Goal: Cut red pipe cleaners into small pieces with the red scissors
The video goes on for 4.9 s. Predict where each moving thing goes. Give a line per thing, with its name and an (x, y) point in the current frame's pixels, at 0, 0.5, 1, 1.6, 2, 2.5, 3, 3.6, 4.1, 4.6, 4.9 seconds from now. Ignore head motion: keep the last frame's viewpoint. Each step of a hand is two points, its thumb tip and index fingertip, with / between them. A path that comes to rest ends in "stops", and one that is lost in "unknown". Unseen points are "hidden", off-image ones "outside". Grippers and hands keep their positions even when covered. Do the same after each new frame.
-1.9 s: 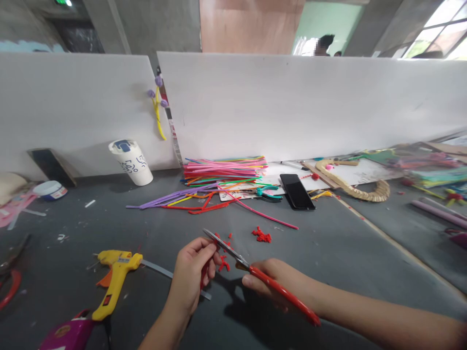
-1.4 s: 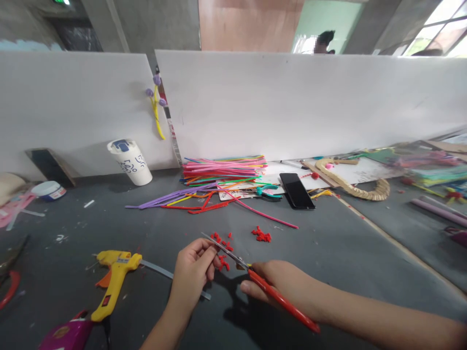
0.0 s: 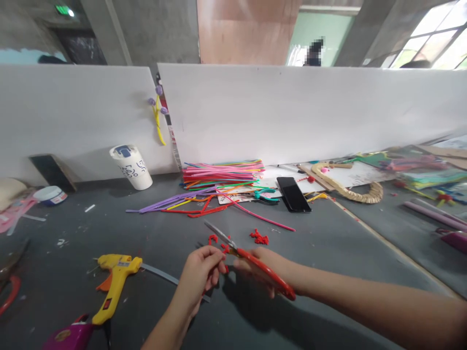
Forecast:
red-handled scissors: (243, 253) (233, 251) (237, 244) (247, 242) (250, 249) (252, 260) (249, 271) (248, 273) (248, 271) stops
red pipe cleaner: (225, 260) (223, 255) (225, 253) (218, 248) (215, 249) (211, 244) (210, 250) (212, 251) (213, 249) (215, 251) (217, 254)
left hand: (224, 252)/(224, 262) (226, 252)/(227, 263) (230, 257)/(229, 264) (218, 246)/(216, 254) (214, 244)/(214, 252) (209, 241)/(210, 249) (212, 242)/(212, 249) (212, 244)/(213, 251) (213, 243)/(214, 251) (216, 247)/(217, 252) (218, 249)/(217, 256)
right hand: (233, 266)/(247, 277) (228, 261)/(228, 261) (237, 259)/(235, 260) (246, 250)/(255, 255) (244, 260)/(260, 268) (246, 274)/(261, 280) (241, 285)/(258, 293) (243, 289)/(256, 294) (242, 285)/(260, 295) (242, 287)/(260, 297) (237, 280)/(262, 300)

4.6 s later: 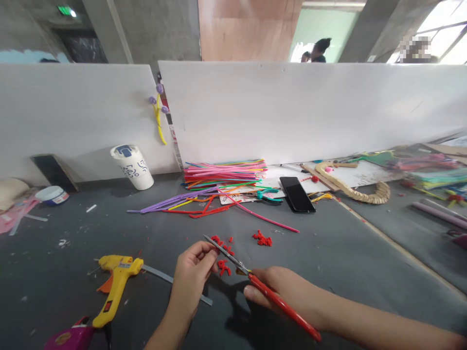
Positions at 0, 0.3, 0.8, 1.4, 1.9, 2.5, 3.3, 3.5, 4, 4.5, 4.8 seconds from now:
red-handled scissors: (252, 277) (250, 274) (242, 270) (242, 239) (236, 240) (258, 270) (254, 277) (253, 276) (251, 276) (248, 258) (247, 249)
red pipe cleaner: (217, 255) (220, 258) (216, 257) (227, 253) (227, 253) (216, 247) (219, 255) (220, 256) (221, 257) (220, 260) (224, 255)
left hand: (219, 250)/(219, 255) (221, 252)/(220, 259) (215, 251)/(214, 259) (229, 253)/(228, 264) (229, 255)/(227, 264) (215, 246)/(215, 254) (221, 250)/(221, 256) (222, 251)/(222, 257) (221, 251)/(220, 260) (220, 253)/(218, 263) (223, 249)/(224, 254)
right hand: (246, 293)/(265, 303) (242, 285)/(267, 307) (243, 296)/(256, 304) (234, 260)/(236, 258) (237, 257)/(239, 256) (248, 278)/(271, 295) (246, 290)/(263, 300) (246, 289)/(262, 300) (241, 285)/(262, 305) unknown

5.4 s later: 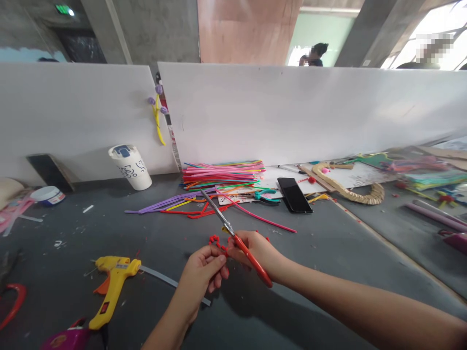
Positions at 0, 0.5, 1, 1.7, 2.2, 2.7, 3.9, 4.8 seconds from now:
red-handled scissors: (237, 239) (241, 251) (235, 252) (251, 242) (244, 246) (238, 246) (257, 276) (253, 279)
red pipe cleaner: (224, 250) (228, 254) (222, 266) (242, 269) (234, 274) (228, 254) (218, 249) (219, 255)
left hand: (227, 254)/(224, 261) (228, 256)/(225, 262) (220, 252)/(219, 264) (248, 305)/(229, 322) (234, 260)/(234, 258) (236, 262)/(235, 262) (218, 247)/(219, 255) (220, 251)/(221, 258)
right hand: (231, 252)/(233, 254) (237, 265)/(242, 262) (233, 263)/(234, 263) (252, 258)/(255, 257) (246, 259)/(247, 261) (237, 259)/(239, 260) (247, 284)/(267, 303) (242, 288)/(263, 306)

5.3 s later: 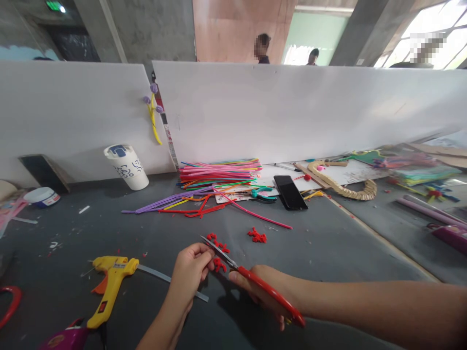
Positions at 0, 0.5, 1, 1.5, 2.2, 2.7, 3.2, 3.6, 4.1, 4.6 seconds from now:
red-handled scissors: (246, 264) (244, 256) (238, 237) (252, 259) (248, 272) (247, 271) (239, 267) (239, 236) (235, 236) (251, 270)
red pipe cleaner: (215, 256) (220, 254) (225, 250) (215, 246) (216, 250) (216, 253) (214, 254) (224, 252) (223, 250) (213, 247)
left hand: (214, 250)/(214, 258) (220, 250)/(220, 254) (228, 254)/(225, 259) (214, 245)/(214, 251) (215, 246)/(216, 252) (217, 249)/(218, 256) (214, 248)/(213, 257) (226, 255)/(221, 255) (226, 253)/(222, 261) (213, 246)/(213, 252)

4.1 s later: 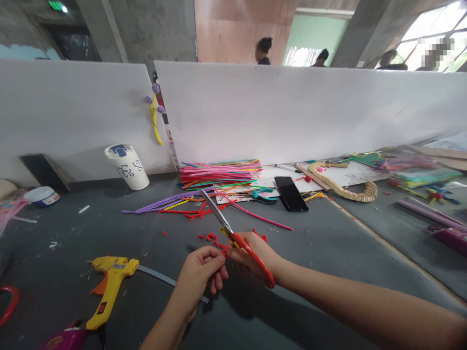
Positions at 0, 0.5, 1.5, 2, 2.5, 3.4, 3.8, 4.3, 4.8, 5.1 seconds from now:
red-handled scissors: (236, 237) (253, 272) (248, 274) (248, 276) (243, 272) (238, 239) (255, 264) (252, 276) (250, 277) (249, 275)
red pipe cleaner: (225, 251) (215, 248) (215, 251) (216, 254) (217, 257) (225, 251) (214, 245) (217, 249) (217, 252) (217, 256)
left hand: (227, 254)/(224, 262) (215, 247)/(214, 253) (217, 248)/(215, 255) (217, 252)/(217, 257) (216, 253)/(215, 261) (230, 256)/(226, 262) (214, 246)/(212, 254) (217, 247)/(217, 255) (220, 251)/(218, 258) (218, 254)/(218, 258)
right hand: (226, 254)/(231, 255) (244, 282)/(260, 292) (239, 286)/(255, 297) (238, 288)/(254, 297) (234, 277)/(254, 300) (227, 255)/(231, 258) (245, 274)/(261, 286) (243, 285)/(258, 302) (241, 288)/(255, 299) (238, 285)/(253, 300)

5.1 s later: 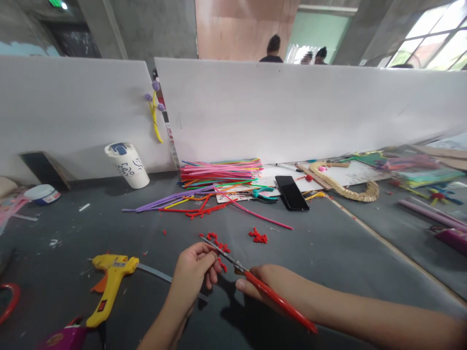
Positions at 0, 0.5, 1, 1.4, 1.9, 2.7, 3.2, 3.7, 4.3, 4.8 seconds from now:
red-handled scissors: (249, 274) (248, 263) (242, 244) (245, 253) (260, 251) (266, 263) (271, 261) (244, 272) (251, 265) (241, 268)
red pipe cleaner: (217, 255) (216, 247) (227, 257) (230, 258) (241, 271) (247, 274) (251, 278) (250, 275) (249, 271) (245, 273)
left hand: (218, 253)/(218, 257) (218, 247)/(218, 252) (228, 252)/(229, 265) (231, 256)/(231, 266) (238, 276)/(241, 278) (241, 280)/(244, 282) (253, 280)/(249, 282) (244, 272)/(245, 280) (251, 276)/(253, 280) (236, 280)/(241, 284)
right hand: (238, 284)/(253, 299) (235, 268)/(251, 288) (233, 262)/(237, 259) (241, 266)/(240, 264) (249, 270)/(253, 271) (254, 278)/(253, 279) (258, 278)/(259, 280) (249, 282)/(249, 279) (250, 276)/(251, 273) (250, 275)/(249, 275)

